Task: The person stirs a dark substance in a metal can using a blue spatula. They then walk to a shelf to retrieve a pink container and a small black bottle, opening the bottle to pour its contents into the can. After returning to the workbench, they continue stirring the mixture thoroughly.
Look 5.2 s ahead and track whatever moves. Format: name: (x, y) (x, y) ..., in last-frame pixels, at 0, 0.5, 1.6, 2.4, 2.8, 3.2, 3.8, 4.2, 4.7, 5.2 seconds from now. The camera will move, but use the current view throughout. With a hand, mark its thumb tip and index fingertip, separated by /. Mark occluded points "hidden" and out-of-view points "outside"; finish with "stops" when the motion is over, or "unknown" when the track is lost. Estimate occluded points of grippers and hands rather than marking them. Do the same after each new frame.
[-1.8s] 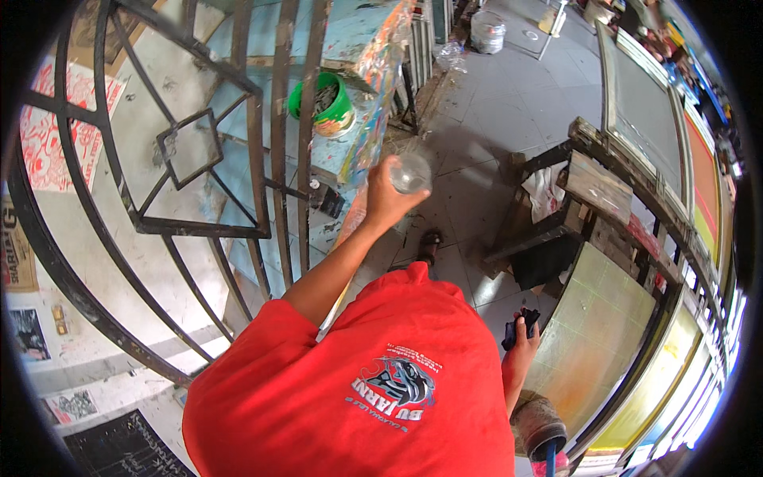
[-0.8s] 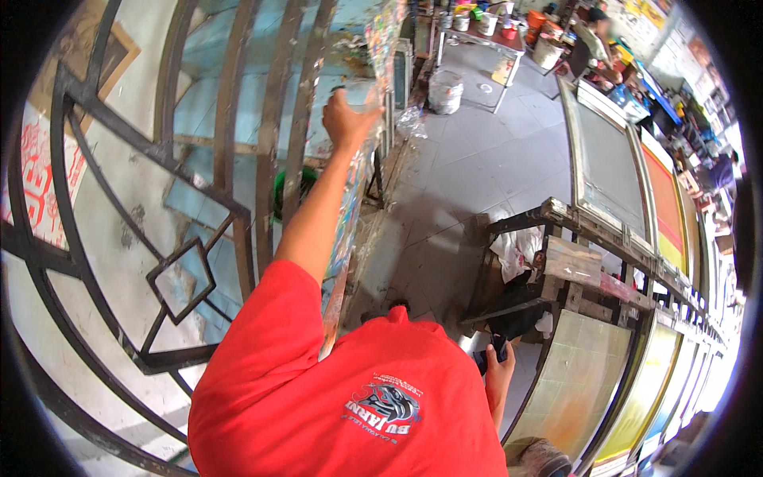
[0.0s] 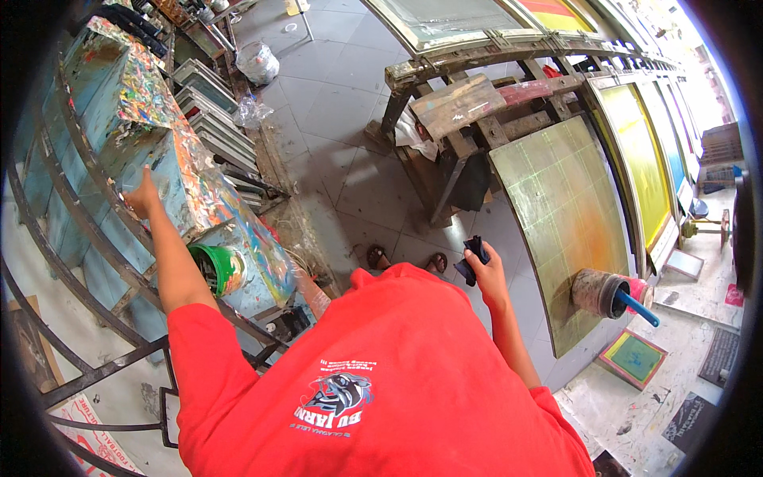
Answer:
dark blue rag: (471, 261) (468, 249) (471, 197) (498, 204) (492, 217) (493, 221) (474, 186) (410, 206) hidden hidden
left hand: (148, 165)/(124, 192) (140, 168)/(125, 200) (370, 238)/(411, 176) (407, 229)/(459, 184) (465, 253)/(490, 192) (435, 219)/(483, 182) (407, 187)/(489, 197) (406, 177)/(429, 184) (383, 130)/(382, 146) (514, 284)/(531, 251)
right hand: (466, 252)/(467, 248) (463, 240)/(460, 240) (478, 174)/(465, 177) (501, 200)/(490, 198) (506, 211)/(495, 217) (502, 214)/(494, 215) (474, 194)/(483, 186) (406, 220)/(419, 182) (549, 314)/(560, 298) (643, 311)/(655, 304)

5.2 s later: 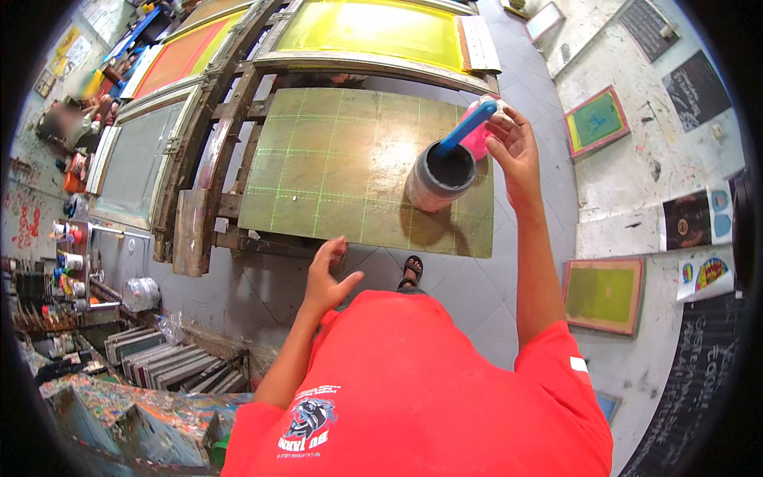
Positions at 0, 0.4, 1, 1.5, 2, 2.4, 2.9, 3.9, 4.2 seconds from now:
grey can of dark ink: (440, 176) (434, 180) (428, 189) (435, 187) (434, 186) (431, 190) (427, 182) stops
blue spatula: (466, 128) (459, 127) (468, 146) (483, 145) (470, 132) (468, 125) (472, 135) stops
left hand: (359, 275)/(341, 238) (442, 217)/(406, 160) (441, 218)/(416, 178) (443, 221)/(416, 172) (448, 211)/(430, 173) (442, 220)/(415, 172) (442, 212)/(420, 176) (434, 216)/(411, 184) (440, 214)/(416, 177)
right hand: (486, 138)/(497, 110) (434, 121)/(445, 142) (444, 137)/(459, 161) (467, 133)/(483, 160) (453, 111)/(465, 142) (452, 106)/(455, 133) (449, 122)/(468, 146) (448, 131)/(461, 154) (448, 113)/(460, 141)

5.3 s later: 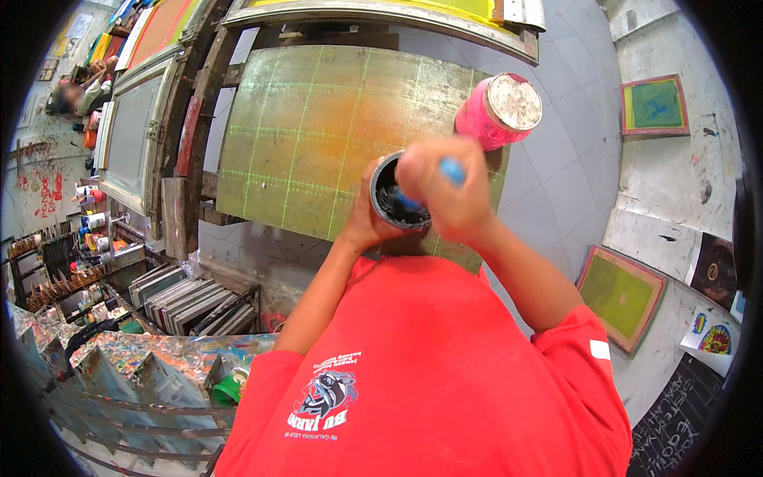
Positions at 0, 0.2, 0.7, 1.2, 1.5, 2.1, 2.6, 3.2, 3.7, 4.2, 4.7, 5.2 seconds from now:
grey can of dark ink: (403, 192) (399, 193) (405, 194) (411, 196) (412, 200) (415, 205) (404, 202) (404, 198) (411, 199) (409, 203) (404, 200) (397, 208)
blue spatula: (429, 184) (419, 188) (432, 160) (459, 213) (481, 196) (489, 241) (460, 214) (417, 174) (422, 195) (422, 222) (418, 195) (402, 218)
left hand: (420, 229)/(392, 163) (421, 223)/(392, 162) (421, 228)/(392, 164) (422, 228)/(384, 163) (417, 230)/(380, 171) (415, 227)/(386, 171) (416, 231)/(387, 168) (423, 236)/(400, 181) (421, 234)/(395, 174) (419, 235)/(388, 172) (414, 238)/(384, 172) (411, 241)/(380, 176)
right hand: (394, 157)/(414, 190) (371, 172)/(406, 187) (400, 123)/(420, 163) (423, 196)/(452, 214) (492, 189)/(489, 213) (475, 239)/(484, 257) (449, 183)/(451, 219) (380, 140)/(401, 172) (376, 176)/(414, 195) (383, 212)/(412, 232) (367, 178)/(397, 201) (369, 197)/(394, 218)

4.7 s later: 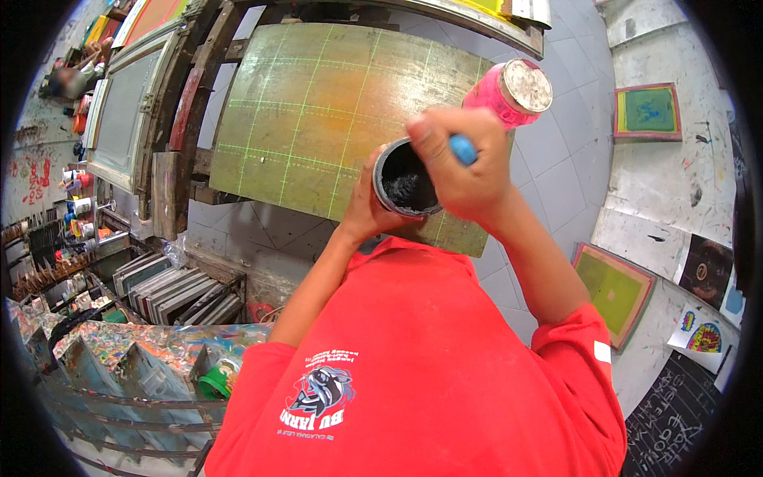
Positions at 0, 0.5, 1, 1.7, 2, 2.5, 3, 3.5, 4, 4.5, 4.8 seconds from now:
grey can of dark ink: (409, 179) (402, 186) (400, 180) (401, 183) (400, 185) (404, 183) (396, 182) (397, 188) (396, 181) (390, 174) (390, 170)
blue spatula: (449, 155) (432, 178) (442, 163) (443, 149) (430, 160) (479, 196) (458, 181) (443, 229) (452, 200) (439, 179) (443, 155)
left hand: (418, 218)/(389, 150) (414, 222)/(386, 153) (415, 221)/(382, 153) (413, 224)/(383, 158) (414, 223)/(382, 153) (399, 215)/(376, 147) (378, 208)/(384, 143) (374, 211)/(384, 148) (370, 207)/(380, 138) (367, 204)/(369, 130) (371, 209)/(366, 130)
right hand: (402, 131)/(424, 163) (403, 151)/(420, 180) (404, 124)/(426, 157) (393, 125)/(416, 159) (408, 120)/(415, 159) (500, 198)/(490, 195) (483, 201)/(489, 193) (462, 249)/(470, 257) (474, 224)/(483, 222) (469, 205)/(477, 202) (479, 172)/(481, 167)

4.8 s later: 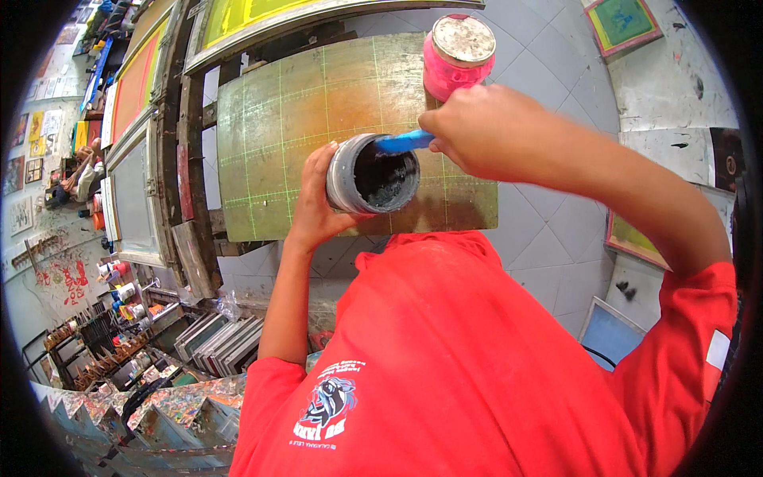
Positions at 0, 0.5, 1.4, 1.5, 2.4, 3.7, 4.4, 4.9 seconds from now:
grey can of dark ink: (373, 174) (381, 176) (395, 183) (389, 179) (375, 181) (381, 179) stops
blue spatula: (408, 142) (420, 143) (442, 196) (435, 200) (309, 155) (319, 205) (337, 212) (324, 150)
left hand: (371, 215)/(336, 146) (374, 212)/(349, 142) (375, 216)/(366, 146) (376, 214)/(359, 144) (394, 206)/(352, 161) (398, 210)/(344, 163) (398, 209)/(346, 161) (400, 210)/(351, 158)
right hand: (448, 144)/(451, 139) (462, 153)/(468, 142) (471, 208)/(476, 202) (467, 205)/(466, 202) (271, 157)/(315, 163) (286, 222)/(330, 217) (306, 227)/(354, 221) (293, 147)/(333, 159)

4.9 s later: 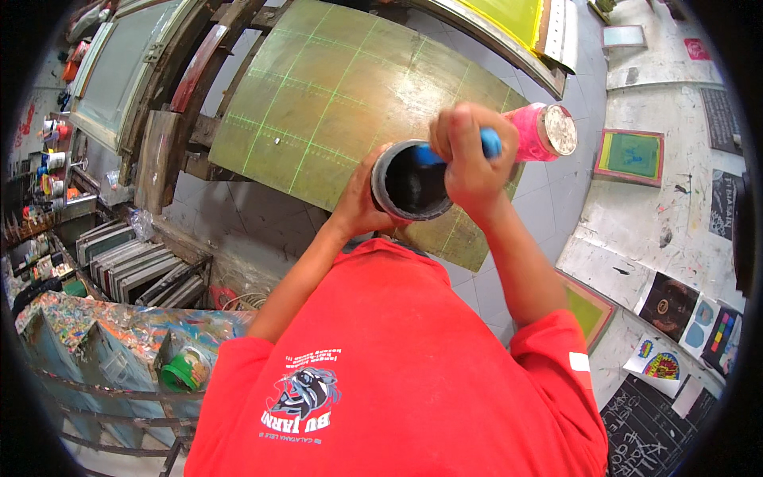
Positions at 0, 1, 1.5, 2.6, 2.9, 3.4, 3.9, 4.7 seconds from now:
grey can of dark ink: (412, 182) (403, 184) stops
blue spatula: (457, 149) (450, 149) (468, 185) (444, 206) (483, 174) (467, 203) (451, 211) (483, 193)
left hand: (408, 219)/(396, 149) (405, 219)/(392, 156) (413, 221)/(402, 156) (393, 225)/(376, 164) (402, 225)/(388, 156) (408, 226)/(399, 161) (411, 223)/(403, 156) (407, 222)/(402, 171)
right hand: (434, 125)/(452, 160) (427, 104)/(431, 142) (435, 165)/(445, 193) (408, 210)/(439, 223) (449, 145)/(457, 186) (442, 178)/(457, 220) (423, 195)/(435, 218) (449, 177)/(464, 201)

